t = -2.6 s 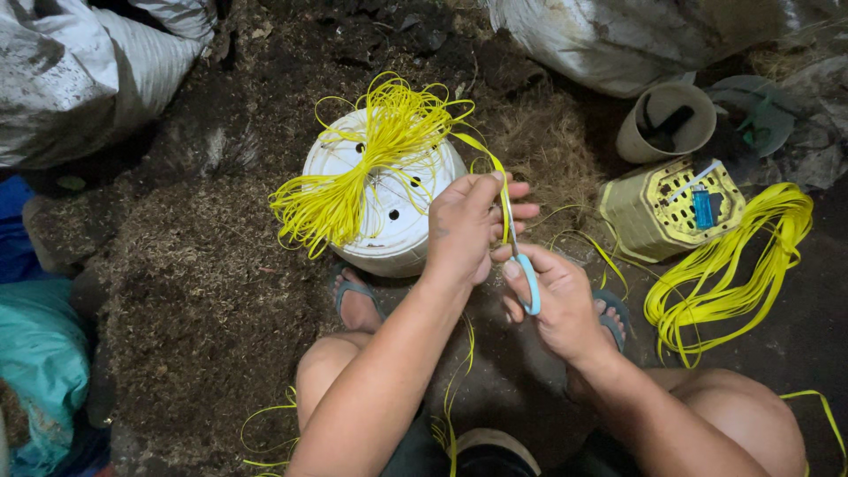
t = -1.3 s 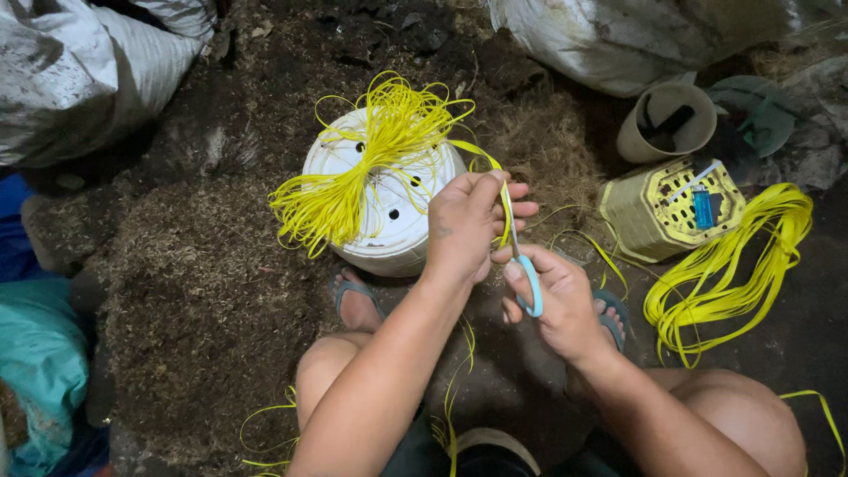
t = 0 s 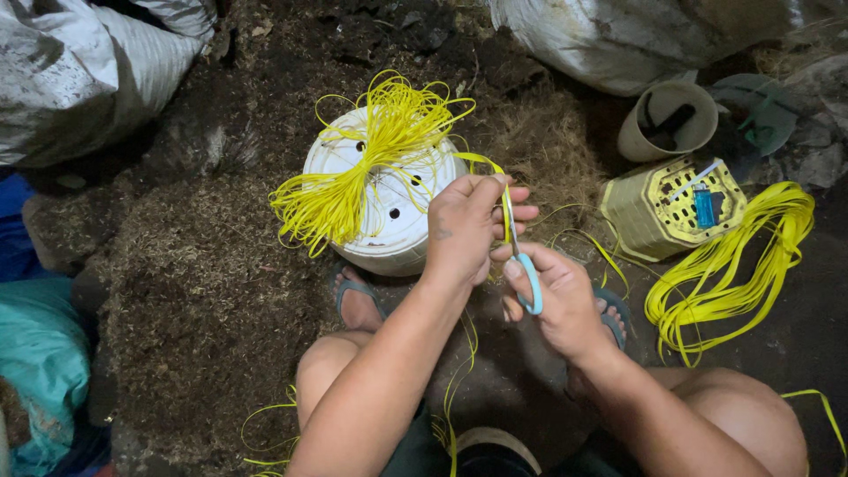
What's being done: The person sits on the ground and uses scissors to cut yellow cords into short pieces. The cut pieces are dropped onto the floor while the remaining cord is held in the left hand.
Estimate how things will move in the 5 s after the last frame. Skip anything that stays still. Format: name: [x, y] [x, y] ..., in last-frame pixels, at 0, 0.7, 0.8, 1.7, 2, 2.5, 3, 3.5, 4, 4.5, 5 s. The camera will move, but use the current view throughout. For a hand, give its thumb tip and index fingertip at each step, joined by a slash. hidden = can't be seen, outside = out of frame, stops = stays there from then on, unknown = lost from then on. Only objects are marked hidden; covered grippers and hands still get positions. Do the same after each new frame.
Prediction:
light blue-handled scissors: [518, 257] [516, 257] [515, 257] [559, 226] [541, 232] [538, 233] [552, 219] [535, 247] [624, 182] [754, 169] [575, 206]
flat yellow plastic cord: [505, 203] [502, 199] [502, 199] [508, 197] [513, 189] [541, 199] [512, 210] [469, 204] [549, 225] [552, 214] [518, 220]
left hand: [498, 178]/[506, 183] [492, 171]/[503, 181] [492, 171]/[503, 181] [533, 187]/[532, 185] [539, 198]/[522, 216] [533, 207]/[548, 217] [508, 212]/[516, 197] [441, 163]/[453, 158] [496, 240]/[543, 211] [494, 238]/[504, 217] [501, 223]/[524, 198]
right hand: [509, 267]/[495, 259] [508, 269]/[492, 262] [509, 268]/[493, 261] [542, 241]/[578, 213] [543, 258]/[552, 210] [576, 257]/[536, 246] [534, 244]/[546, 211] [515, 282]/[519, 251] [585, 193]/[597, 174] [711, 161]/[707, 162] [555, 241]/[554, 205]

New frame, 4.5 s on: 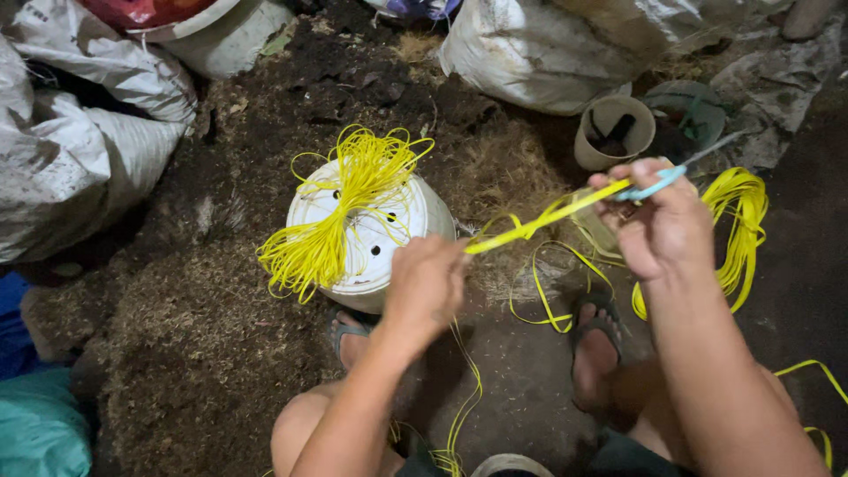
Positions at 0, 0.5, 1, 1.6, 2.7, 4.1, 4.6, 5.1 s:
light blue-handled scissors: [676, 171] [528, 226] [573, 188] [537, 206] [513, 248] [481, 282] [478, 285] [483, 276]
flat yellow plastic cord: [510, 236] [478, 245] [457, 244] [459, 254] [473, 229] [432, 222] [434, 224] [443, 224]
left hand: [461, 265]/[467, 245] [461, 251]/[479, 226] [451, 262]/[457, 243] [457, 235]/[467, 236] [457, 214]/[477, 226] [426, 208]/[434, 202] [432, 210]/[436, 220] [431, 216]/[445, 226]
right hand: [638, 169]/[636, 170] [515, 260]/[510, 228] [552, 199]/[568, 175] [525, 223]/[525, 195] [491, 280]/[495, 248] [486, 303]/[466, 283] [479, 306]/[462, 286] [481, 297]/[464, 280]

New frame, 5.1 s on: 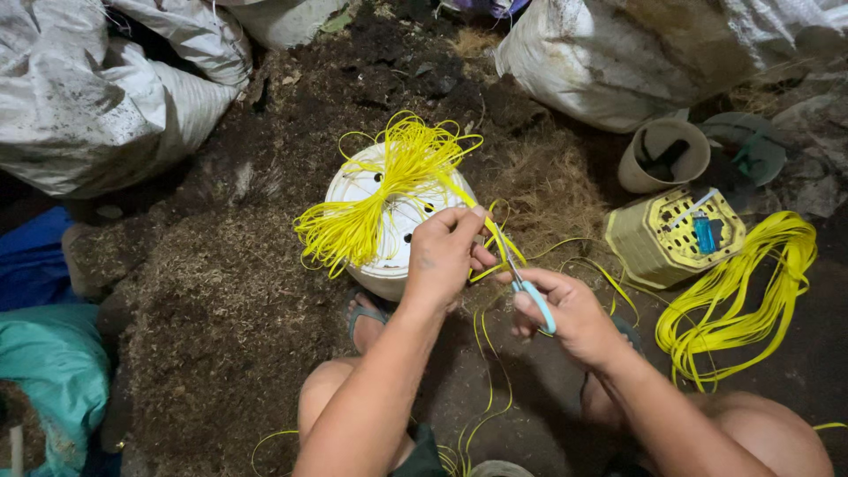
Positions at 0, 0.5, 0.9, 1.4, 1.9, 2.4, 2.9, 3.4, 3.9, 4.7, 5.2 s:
right hand: [515, 301]/[498, 282] [520, 301]/[496, 291] [514, 310]/[495, 292] [512, 309]/[493, 293] [512, 309]/[494, 294] [512, 307]/[494, 295] [511, 309]/[492, 296] [513, 306]/[494, 294] [508, 310]/[490, 297] [507, 305]/[491, 293] [506, 303]/[490, 290]

